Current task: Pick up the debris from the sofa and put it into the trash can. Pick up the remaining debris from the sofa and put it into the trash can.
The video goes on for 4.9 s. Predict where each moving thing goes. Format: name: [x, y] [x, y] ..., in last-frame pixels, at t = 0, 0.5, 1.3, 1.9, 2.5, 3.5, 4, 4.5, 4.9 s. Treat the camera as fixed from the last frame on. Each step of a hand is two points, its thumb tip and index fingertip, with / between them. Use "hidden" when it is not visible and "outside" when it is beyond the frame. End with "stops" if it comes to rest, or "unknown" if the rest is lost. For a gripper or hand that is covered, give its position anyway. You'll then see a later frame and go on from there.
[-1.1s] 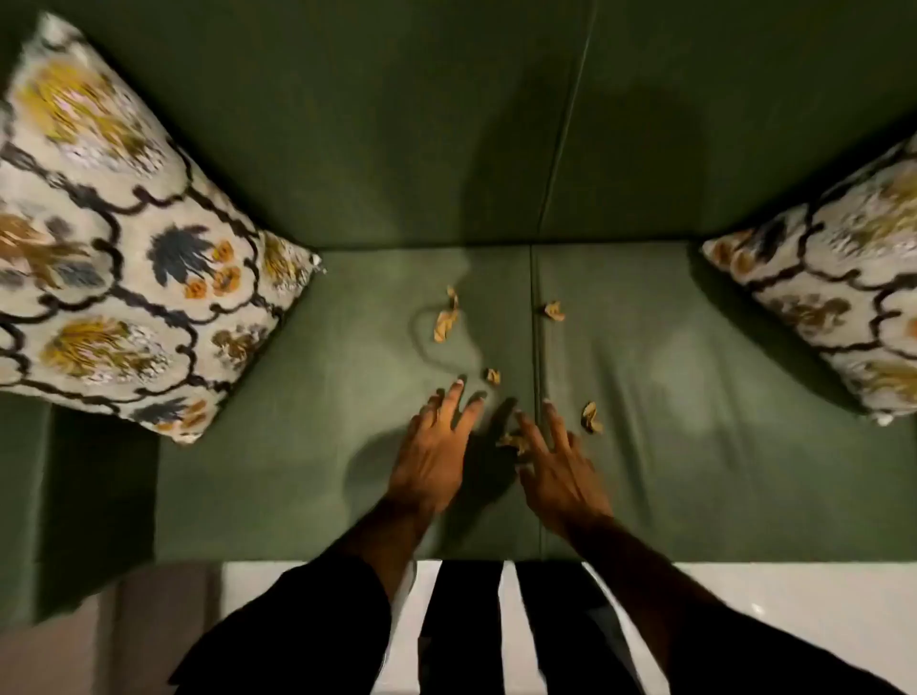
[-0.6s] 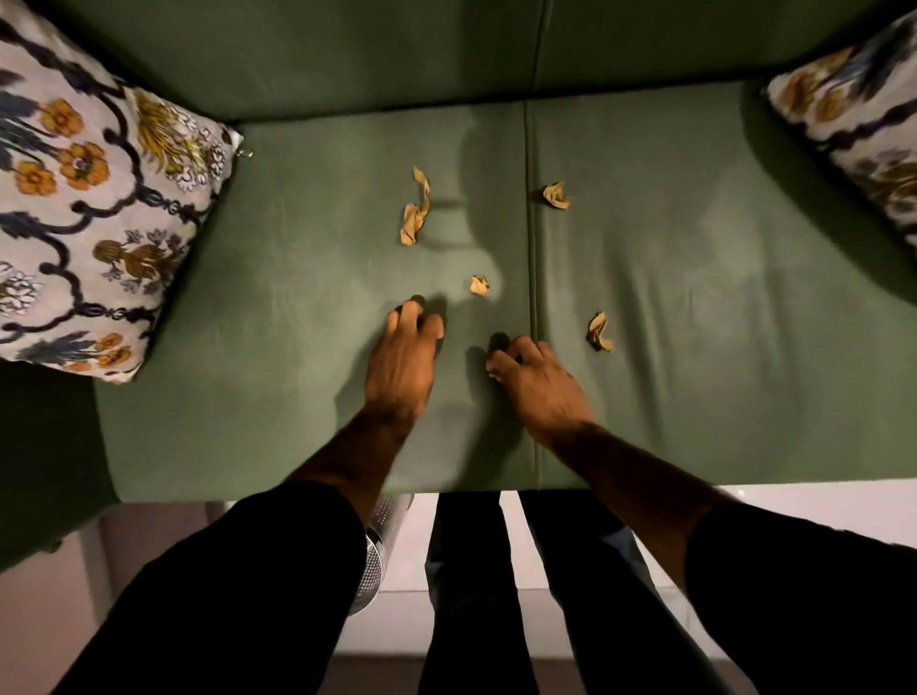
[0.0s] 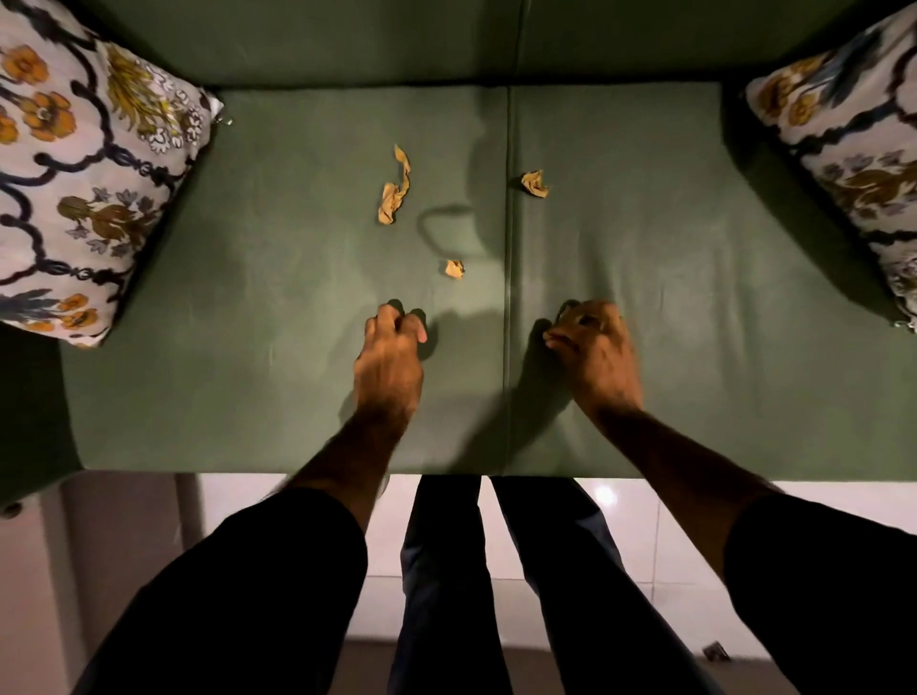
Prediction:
long twisted tan scrap: [394, 191] [394, 191] [394, 191] [394, 191] [436, 207] hidden hidden hidden hidden
folded tan scrap: [533, 183] [533, 183] [533, 183] [533, 183] [517, 210] [527, 408] hidden hidden hidden
curled tan scrap: [587, 321] [403, 435] hidden hidden hidden hidden hidden hidden hidden
left hand: [397, 359]/[417, 339] [355, 509]/[369, 490] [260, 614]/[247, 584] [389, 349]/[376, 320] [463, 294]/[453, 241] [470, 348]/[478, 332] [287, 563]/[290, 547] [234, 589]/[236, 570] [65, 427]/[10, 408]
right hand: [551, 342]/[552, 334] [411, 455]/[409, 450] [306, 598]/[295, 557] [464, 335]/[446, 303] [523, 217]/[515, 196] [524, 415]/[518, 405] [339, 559]/[327, 561] [289, 567]/[289, 544] [130, 289]/[151, 200]

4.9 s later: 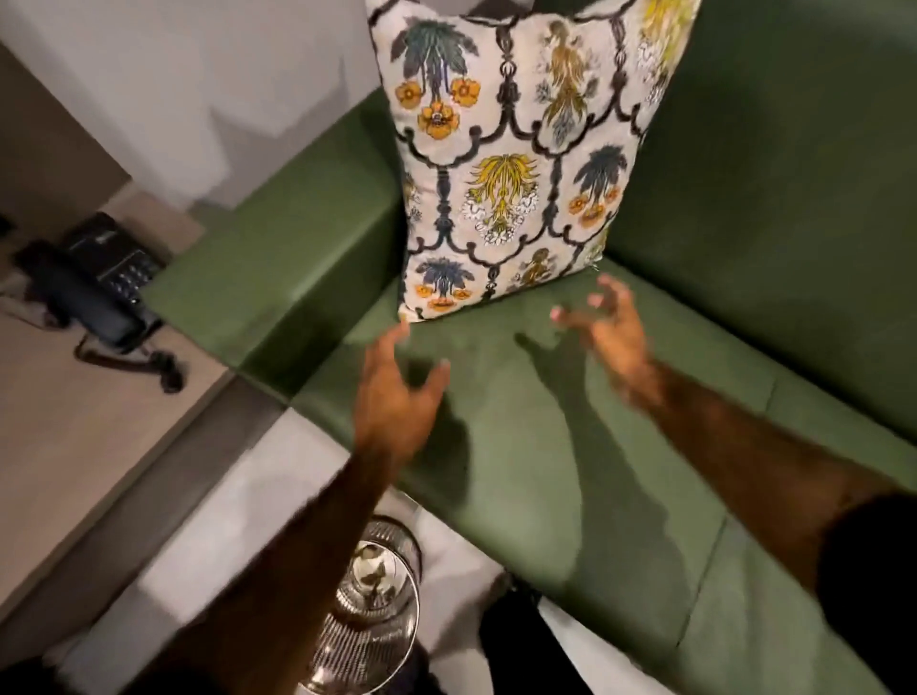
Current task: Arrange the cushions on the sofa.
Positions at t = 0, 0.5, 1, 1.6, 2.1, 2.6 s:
floral patterned cushion: [509, 150] [524, 148] [725, 237] [694, 244] stops
left hand: [445, 365]/[408, 325] [511, 191]/[449, 156] [690, 234]/[639, 198] [782, 494]/[781, 478] outside outside
right hand: [551, 315]/[592, 280] [581, 263]/[616, 222] [734, 339]/[783, 331] outside outside outside

